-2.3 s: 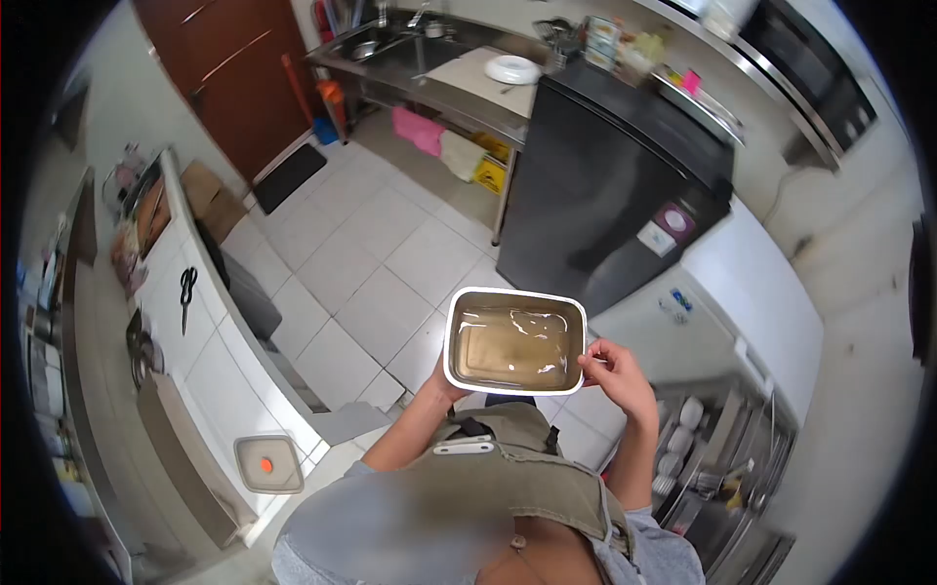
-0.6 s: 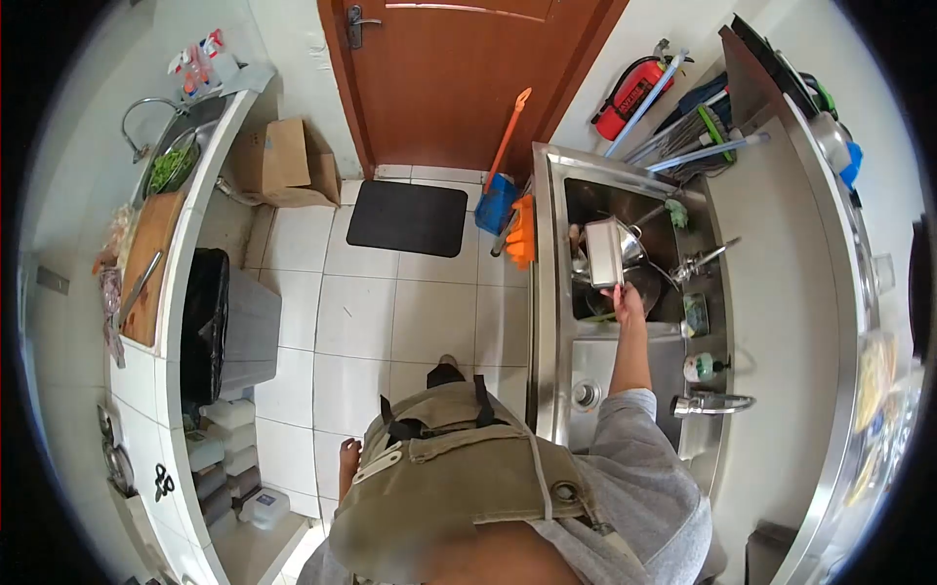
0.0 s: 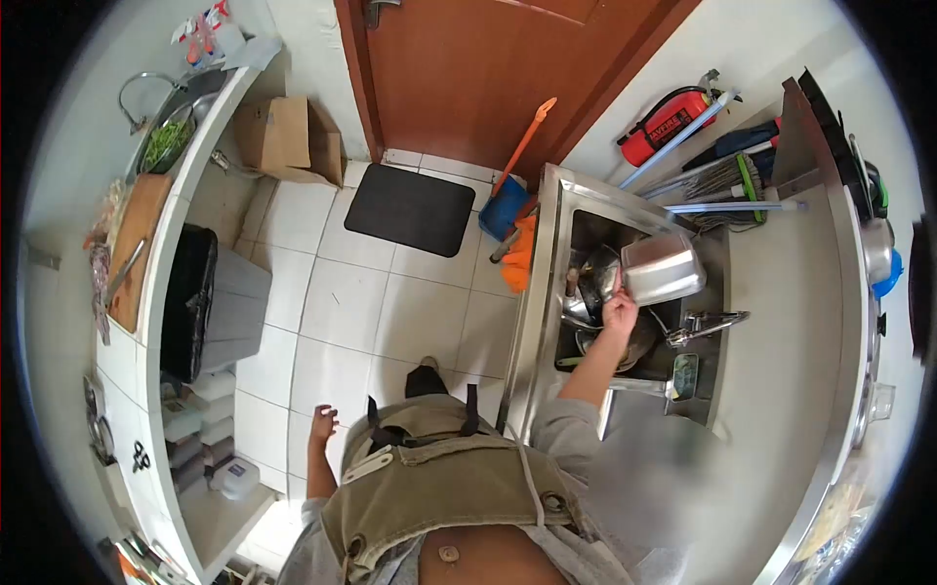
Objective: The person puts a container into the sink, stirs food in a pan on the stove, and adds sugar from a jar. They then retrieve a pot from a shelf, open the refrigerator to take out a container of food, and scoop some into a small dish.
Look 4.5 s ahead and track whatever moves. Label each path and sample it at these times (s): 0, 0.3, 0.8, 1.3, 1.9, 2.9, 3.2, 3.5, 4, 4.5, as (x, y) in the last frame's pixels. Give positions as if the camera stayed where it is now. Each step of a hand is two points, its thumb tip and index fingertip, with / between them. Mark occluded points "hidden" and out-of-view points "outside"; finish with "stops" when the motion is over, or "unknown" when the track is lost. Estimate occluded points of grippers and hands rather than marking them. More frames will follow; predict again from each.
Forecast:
rectangular steel container: (662, 268) (530, 223) (172, 417) (106, 366) (83, 318) hidden hidden hidden hidden hidden
left hand: (335, 411)/(329, 405) (324, 432)/(318, 427) (338, 524)/(342, 520) (318, 560)/(322, 557) outside outside outside outside stops
right hand: (632, 285)/(630, 274) (558, 262)/(552, 267) (186, 399)/(197, 408) (118, 365)/(120, 365) (112, 343)/(115, 333) unknown

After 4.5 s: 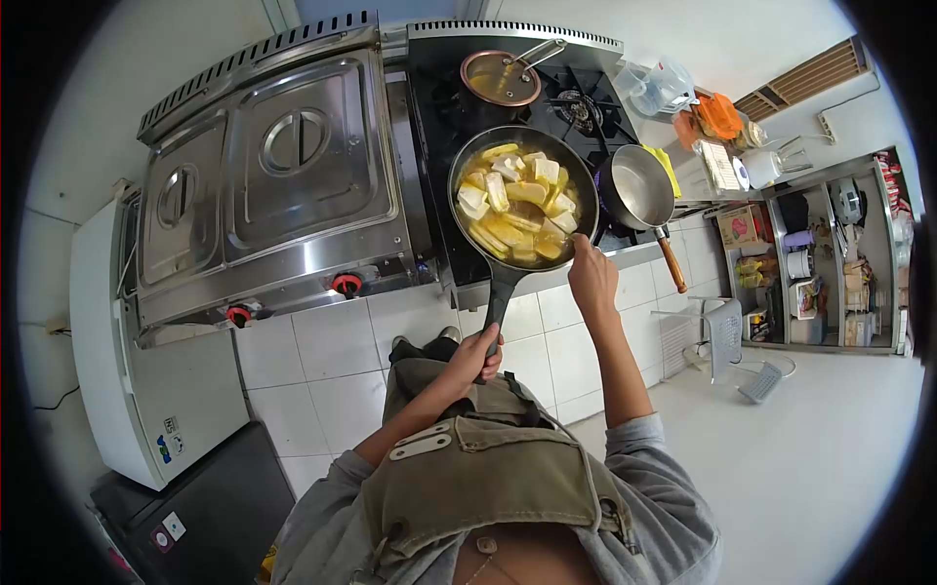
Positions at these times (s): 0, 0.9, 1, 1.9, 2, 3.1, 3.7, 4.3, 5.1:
long metal spoon: (553, 228) (562, 230) (564, 230) (583, 260) (581, 261) (575, 260) (544, 235) (517, 226) (526, 206)
right hand: (585, 254)/(580, 246) (594, 256)/(583, 239) (592, 252)/(583, 236) (633, 287)/(619, 269) (631, 290)/(619, 272) (609, 288)/(602, 272) (573, 254)/(566, 242) (561, 250)/(551, 236) (550, 226)/(540, 213)

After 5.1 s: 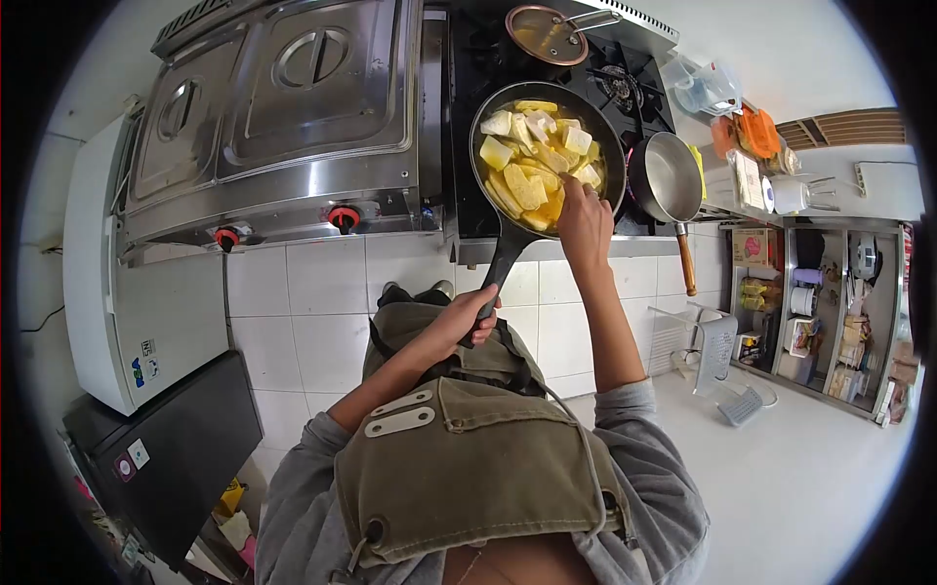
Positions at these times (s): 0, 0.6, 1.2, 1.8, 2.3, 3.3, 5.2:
long metal spoon: (553, 165) (556, 184) (559, 166) (568, 181) (574, 189) (588, 178) (590, 176)
right hand: (574, 193)/(566, 177) (587, 217)/(582, 201) (580, 200)/(578, 187) (590, 213)/(586, 194) (603, 224)/(599, 207) (611, 218)/(609, 206) (616, 214)/(614, 201)

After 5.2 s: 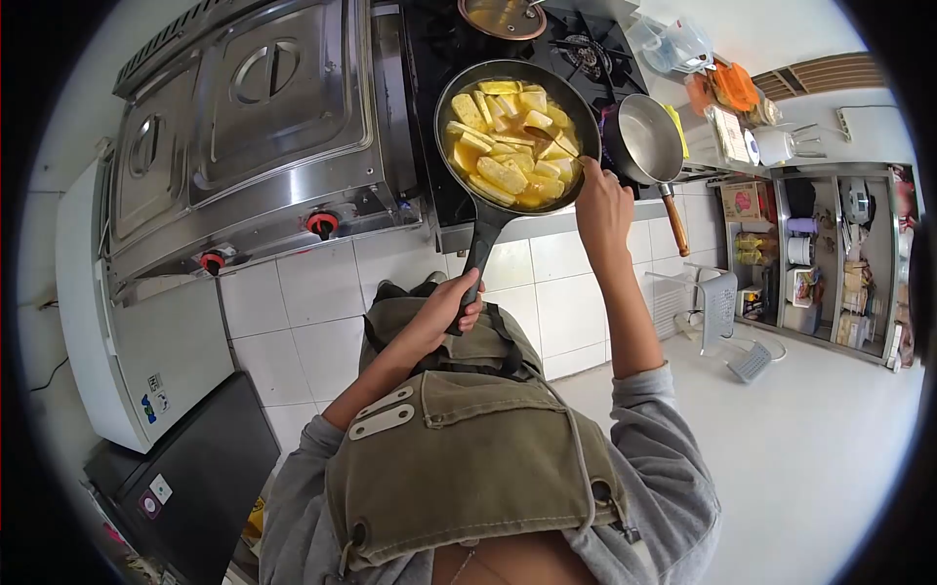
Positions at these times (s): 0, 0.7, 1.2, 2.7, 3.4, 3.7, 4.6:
long metal spoon: (561, 146) (553, 179) (532, 191) (528, 135) (567, 179) (602, 129) (558, 100)
left hand: (474, 270)/(483, 292) (474, 270)/(482, 290) (473, 270)/(482, 291) (467, 281)/(483, 295) (437, 274)/(460, 286) (439, 282)/(461, 293) (456, 293)/(475, 297)
right hand: (593, 181)/(588, 168) (590, 203)/(580, 188) (577, 220)/(569, 211) (542, 158)/(537, 143) (592, 202)/(588, 188) (627, 164)/(624, 150) (575, 118)/(567, 105)

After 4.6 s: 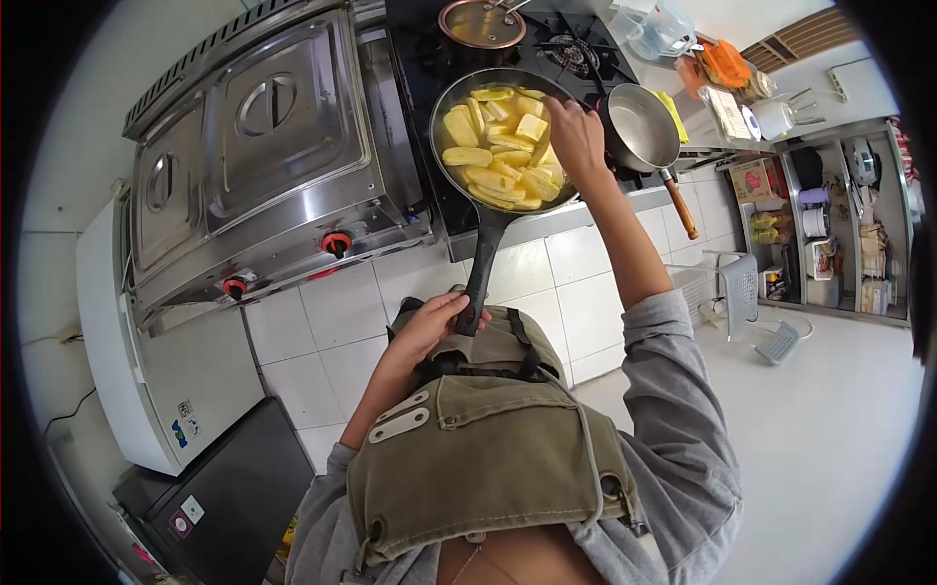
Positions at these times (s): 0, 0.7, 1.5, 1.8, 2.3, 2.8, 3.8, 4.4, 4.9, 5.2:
long metal spoon: (542, 99) (577, 136) (587, 183) (585, 182) (589, 159) (582, 171) (591, 154) (590, 169) (584, 152) (588, 166)
right hand: (561, 115)/(551, 103) (612, 150)/(604, 144) (632, 199)/(623, 190) (626, 196)/(618, 187) (627, 187)/(620, 176) (615, 190)/(609, 181) (619, 171)/(613, 161) (621, 185)/(615, 179) (618, 176)/(611, 165) (622, 193)/(617, 184)

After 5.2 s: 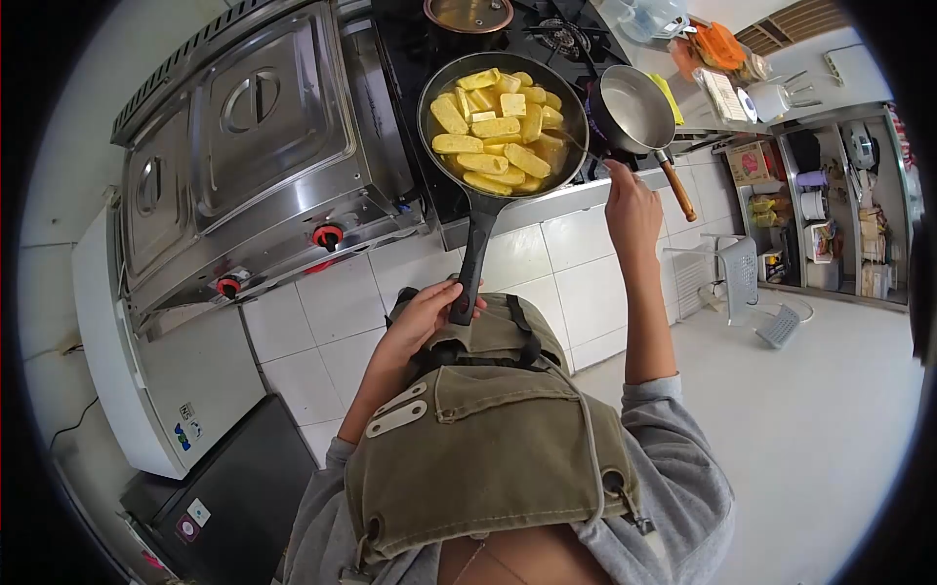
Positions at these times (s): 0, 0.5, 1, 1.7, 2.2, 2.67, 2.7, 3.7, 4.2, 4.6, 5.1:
long metal spoon: (581, 148) (595, 160) (592, 152) (650, 183) (687, 411) (775, 582) (773, 584) (334, 166) (312, 163) (312, 159) (334, 163)
left hand: (458, 284)/(480, 286) (458, 285)/(480, 287) (458, 284)/(480, 286) (458, 286)/(478, 288) (458, 286)/(479, 287) (459, 287)/(479, 288) (459, 287)/(479, 288) (382, 308)/(389, 300) (354, 313)/(355, 303) (356, 314)/(356, 303) (377, 323)/(375, 309)
right hand: (616, 175)/(611, 166) (642, 159)/(631, 160) (629, 151)/(619, 151) (749, 205)/(726, 198) (870, 422)/(855, 409) unknown

